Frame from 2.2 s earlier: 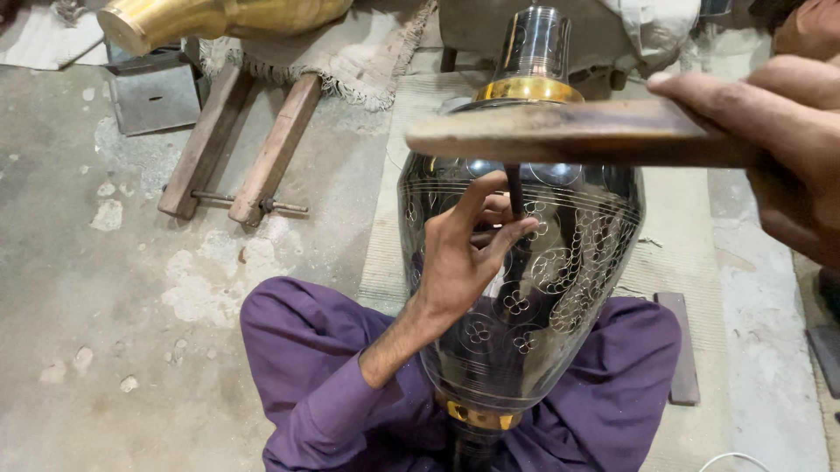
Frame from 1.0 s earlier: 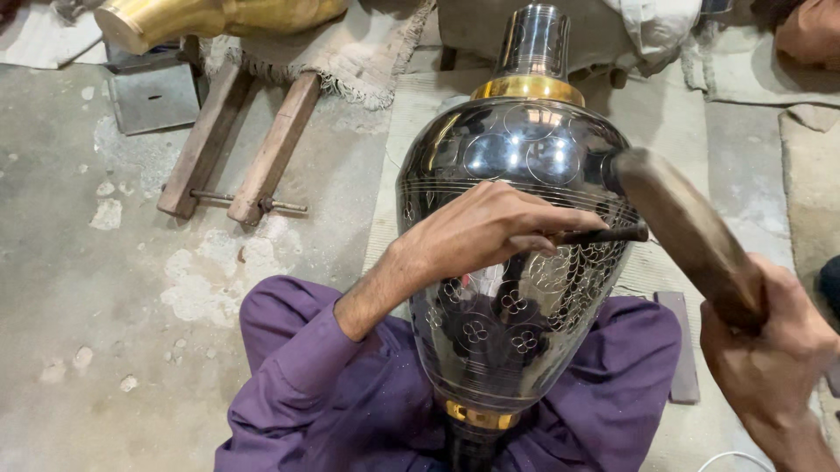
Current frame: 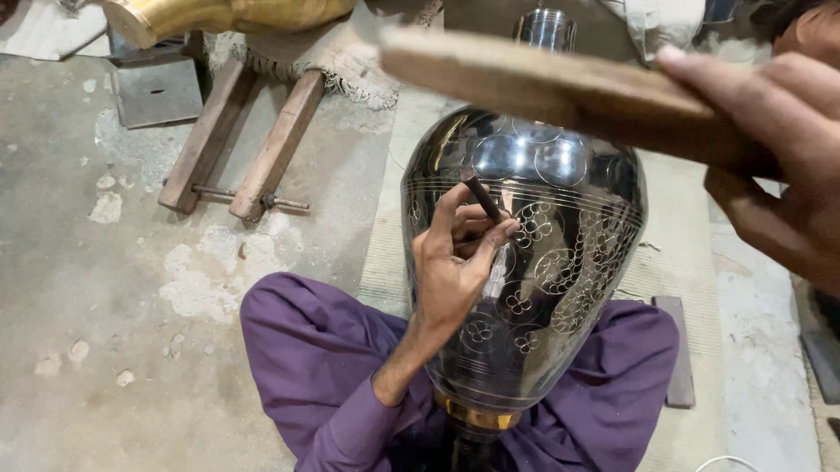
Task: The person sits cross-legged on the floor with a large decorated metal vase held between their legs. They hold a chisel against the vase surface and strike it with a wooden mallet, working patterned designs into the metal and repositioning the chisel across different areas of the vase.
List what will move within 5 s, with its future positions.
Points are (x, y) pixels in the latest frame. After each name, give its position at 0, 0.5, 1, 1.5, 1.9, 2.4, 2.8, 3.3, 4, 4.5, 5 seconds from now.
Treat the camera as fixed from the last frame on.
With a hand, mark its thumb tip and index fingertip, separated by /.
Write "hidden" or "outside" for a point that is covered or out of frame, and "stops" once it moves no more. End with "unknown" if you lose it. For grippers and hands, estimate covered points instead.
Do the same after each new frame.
dark metal chisel: (488, 203) (480, 208) (480, 219) (553, 196) (593, 235) (599, 260) (605, 254) (584, 220) (514, 204) (507, 212) (539, 201)
flat wooden mallet stick: (591, 100) (508, 147) (522, 166) (625, 121) (642, 233) (690, 284) (716, 278) (802, 258) (650, 194) (590, 153) (623, 151)
left hand: (509, 227)/(483, 181) (506, 229)/(481, 194) (504, 234)/(478, 205) (540, 224)/(552, 173) (552, 255)/(612, 217) (553, 258)/(618, 243) (556, 260)/(612, 237) (550, 249)/(591, 192) (531, 232)/(516, 182) (528, 236)/(505, 189) (535, 236)/(536, 182)
right hand: (724, 161)/(674, 73) (609, 151)/(545, 98) (590, 160)/(532, 106) (705, 203)/(712, 106) (688, 305)/(702, 250) (689, 320)/(715, 309) (690, 307)/(727, 299) (727, 277)/(743, 269) (748, 258)/(707, 176) (720, 154)/(660, 91) (747, 197)/(704, 119)

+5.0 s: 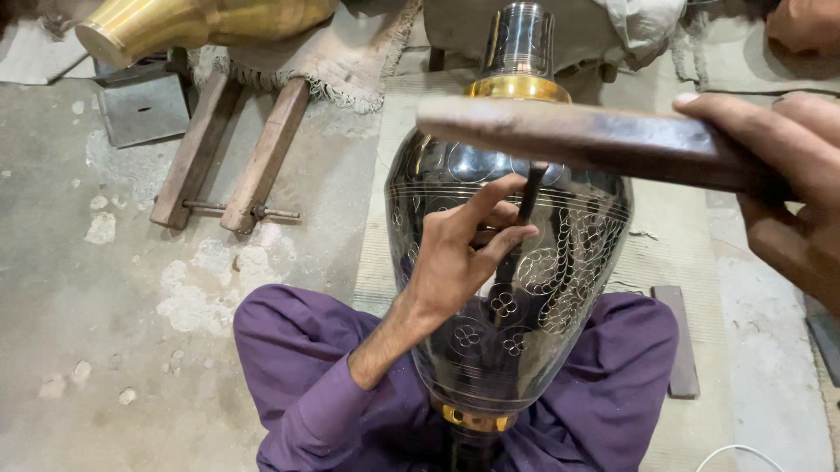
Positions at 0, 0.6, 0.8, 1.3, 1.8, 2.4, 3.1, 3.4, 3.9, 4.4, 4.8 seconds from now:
dark metal chisel: (529, 197) (581, 222) (590, 238) (593, 279) (586, 296) (597, 224) (603, 256) (590, 216) (584, 208) (548, 194) (508, 200)
flat wooden mallet stick: (610, 142) (788, 213) (789, 289) (758, 375) (754, 407) (647, 256) (673, 269) (722, 226) (723, 175) (672, 145) (631, 165)
left hand: (527, 233)/(524, 178) (548, 254)/(591, 204) (546, 263)/(595, 222) (547, 263)/(603, 259) (541, 265)/(591, 275) (555, 249)/(603, 203) (557, 248)/(603, 236) (553, 251)/(600, 199) (551, 243)/(584, 190) (533, 231)/(543, 176) (527, 228)/(509, 178)
right hand: (740, 181)/(691, 103) (710, 263)/(729, 248) (706, 286)/(757, 267) (681, 331)/(706, 327) (667, 342)/(691, 340) (646, 335)/(680, 282) (669, 321)/(711, 306) (696, 300)/(750, 272) (729, 270)/(742, 246) (756, 246)/(737, 160) (760, 210)/(693, 135)

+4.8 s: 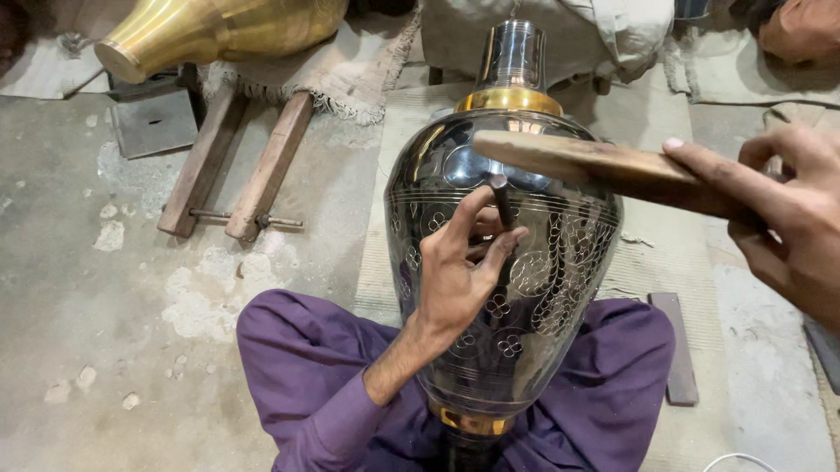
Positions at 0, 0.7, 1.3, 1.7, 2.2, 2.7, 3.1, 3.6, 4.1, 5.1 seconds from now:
dark metal chisel: (504, 207) (522, 205) (571, 223) (589, 242) (590, 260) (587, 272) (588, 228) (605, 248) (601, 236) (508, 204)
flat wooden mallet stick: (623, 173) (645, 95) (648, 200) (771, 304) (765, 329) (763, 350) (696, 269) (745, 256) (787, 258) (614, 149)
left hand: (523, 234)/(504, 185) (528, 235)/(518, 185) (542, 252)/(573, 201) (549, 266)/(597, 225) (549, 266)/(603, 241) (528, 241)/(593, 254) (549, 249)/(599, 215) (553, 254)/(615, 234) (558, 253)/(608, 217) (527, 231)/(508, 184)
right hand: (750, 216)/(681, 144) (725, 191)/(677, 100) (733, 254)/(741, 215) (697, 293)/(722, 277) (676, 311)/(712, 297) (670, 323)/(702, 318) (660, 328)/(692, 307) (676, 324)/(734, 282) (693, 301)/(757, 271) (741, 198)/(672, 116)

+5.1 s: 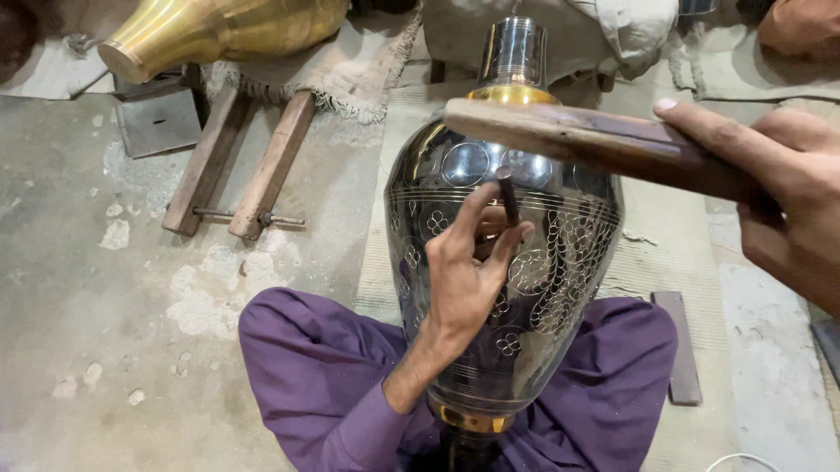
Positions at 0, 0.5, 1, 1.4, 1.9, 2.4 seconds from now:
dark metal chisel: (509, 202) (496, 209) (514, 199) (539, 194) (558, 197) (584, 212)
flat wooden mallet stick: (617, 147) (578, 92) (611, 77) (667, 94) (737, 109) (795, 177)
left hand: (528, 229)/(509, 182) (523, 228)/(488, 186) (528, 227)/(510, 182) (535, 229)/(533, 171) (544, 234)/(554, 177) (552, 248)/(582, 193)
right hand: (746, 196)/(675, 113) (706, 151)/(640, 97) (700, 163)/(655, 75) (760, 190)/(740, 95) (740, 199)/(726, 123) (716, 244)/(730, 205)

